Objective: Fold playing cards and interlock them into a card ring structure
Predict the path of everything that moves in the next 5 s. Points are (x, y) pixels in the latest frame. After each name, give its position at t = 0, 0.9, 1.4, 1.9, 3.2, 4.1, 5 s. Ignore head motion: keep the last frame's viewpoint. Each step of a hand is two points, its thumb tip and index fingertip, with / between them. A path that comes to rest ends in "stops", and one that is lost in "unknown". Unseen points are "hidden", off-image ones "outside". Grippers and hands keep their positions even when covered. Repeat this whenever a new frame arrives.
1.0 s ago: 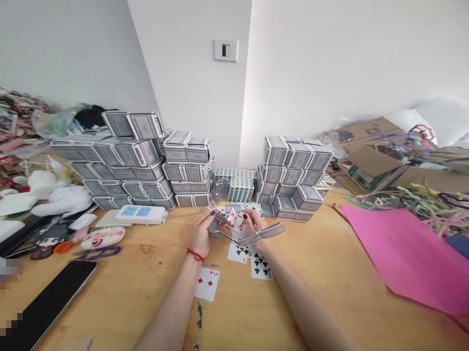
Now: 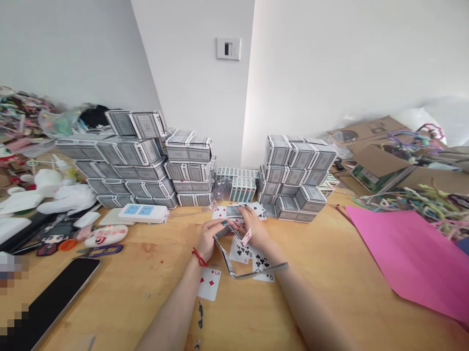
chain of interlocked playing cards: (236, 271) (235, 267) (238, 261) (238, 242) (241, 243) (241, 244) (248, 254)
left hand: (227, 224)/(234, 223) (219, 220)/(225, 217) (223, 219)/(226, 215) (221, 217)/(226, 215) stops

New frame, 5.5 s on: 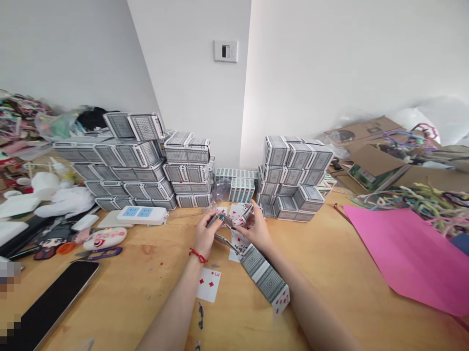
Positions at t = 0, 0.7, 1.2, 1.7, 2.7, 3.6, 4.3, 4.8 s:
left hand: (222, 220)/(221, 214) (222, 219)/(221, 214) (222, 219)/(220, 215) (222, 219)/(220, 215) (219, 217)/(217, 213) (216, 215)/(214, 214) (226, 223)/(226, 214) (226, 222)/(228, 222)
right hand: (236, 229)/(250, 201) (238, 226)/(243, 204) (238, 224)/(243, 205) (240, 219)/(242, 205) (245, 227)/(239, 206) (243, 224)/(239, 207) (245, 226)/(242, 205) (240, 226)/(248, 202)

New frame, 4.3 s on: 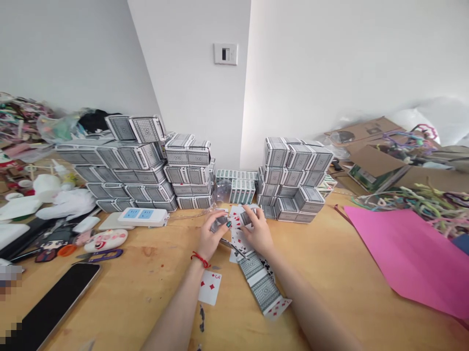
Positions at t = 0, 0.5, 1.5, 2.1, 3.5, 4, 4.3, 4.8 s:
left hand: (227, 224)/(227, 216) (227, 224)/(228, 223) (225, 222)/(227, 222) (223, 221)/(223, 220) (234, 229)/(237, 223) (233, 228)/(234, 217) stops
right hand: (246, 227)/(243, 206) (241, 228)/(249, 203) (245, 215)/(243, 219) (245, 214)/(243, 220) (247, 214)/(247, 209) (244, 215)/(245, 212) (242, 218)/(244, 216) (241, 220)/(242, 218)

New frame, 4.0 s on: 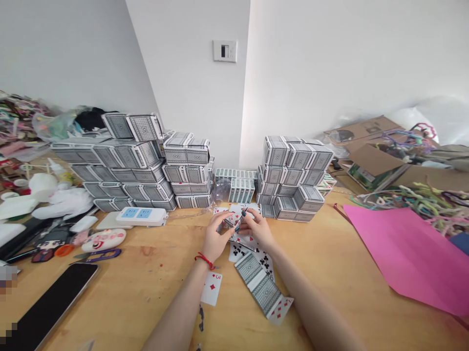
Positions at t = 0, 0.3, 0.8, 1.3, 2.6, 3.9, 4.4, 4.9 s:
chain of interlocked playing cards: (246, 264) (246, 264) (247, 264) (246, 264) (246, 264) (246, 260) (235, 224) (236, 222)
left hand: (233, 227)/(234, 216) (232, 228)/(233, 215) (231, 229)/(234, 217) (234, 228)/(229, 211) (235, 229)/(233, 212) (218, 215)/(221, 212) (208, 212)/(210, 209) (207, 212)/(210, 208)
right hand: (244, 215)/(244, 211) (241, 217)/(243, 215) (240, 220)/(242, 217) (242, 217)/(243, 207) (243, 215)/(241, 212) (257, 288)/(251, 258) (268, 203)/(268, 205) (263, 210)/(265, 202)

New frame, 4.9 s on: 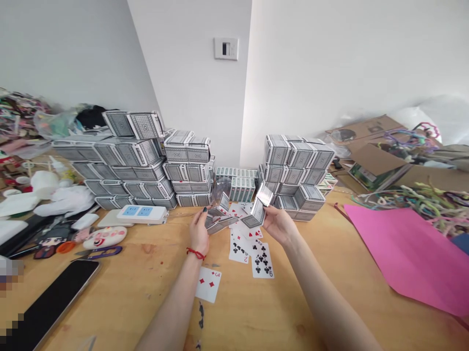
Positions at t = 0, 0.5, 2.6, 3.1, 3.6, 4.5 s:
chain of interlocked playing cards: (236, 220) (237, 225) (240, 235) (240, 236) (239, 235) (238, 227)
left hand: (208, 211)/(210, 207) (212, 212)/(215, 209) (217, 216)/(222, 213) (218, 216)/(223, 213) (214, 215)/(218, 212) (213, 215)/(217, 213)
right hand: (263, 209)/(265, 201) (272, 206)/(262, 202) (276, 203)/(269, 206) (272, 205)/(271, 207) (273, 208)/(274, 206) (267, 205)/(267, 205)

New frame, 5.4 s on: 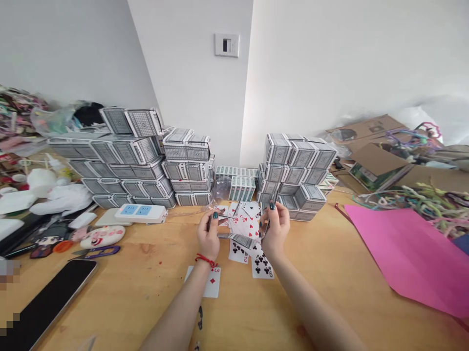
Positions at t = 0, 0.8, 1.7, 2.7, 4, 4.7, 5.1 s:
left hand: (216, 215)/(220, 214) (213, 213)/(217, 212) (217, 213)/(219, 212) (219, 215)/(221, 213) (219, 214)/(222, 213) (224, 217)/(226, 215) (228, 219)/(232, 217)
right hand: (273, 207)/(273, 207) (282, 204)/(281, 208) (283, 206)/(283, 210) (291, 204)/(285, 210) (277, 202)/(276, 207) (284, 206)/(285, 209) (287, 203)/(285, 208)

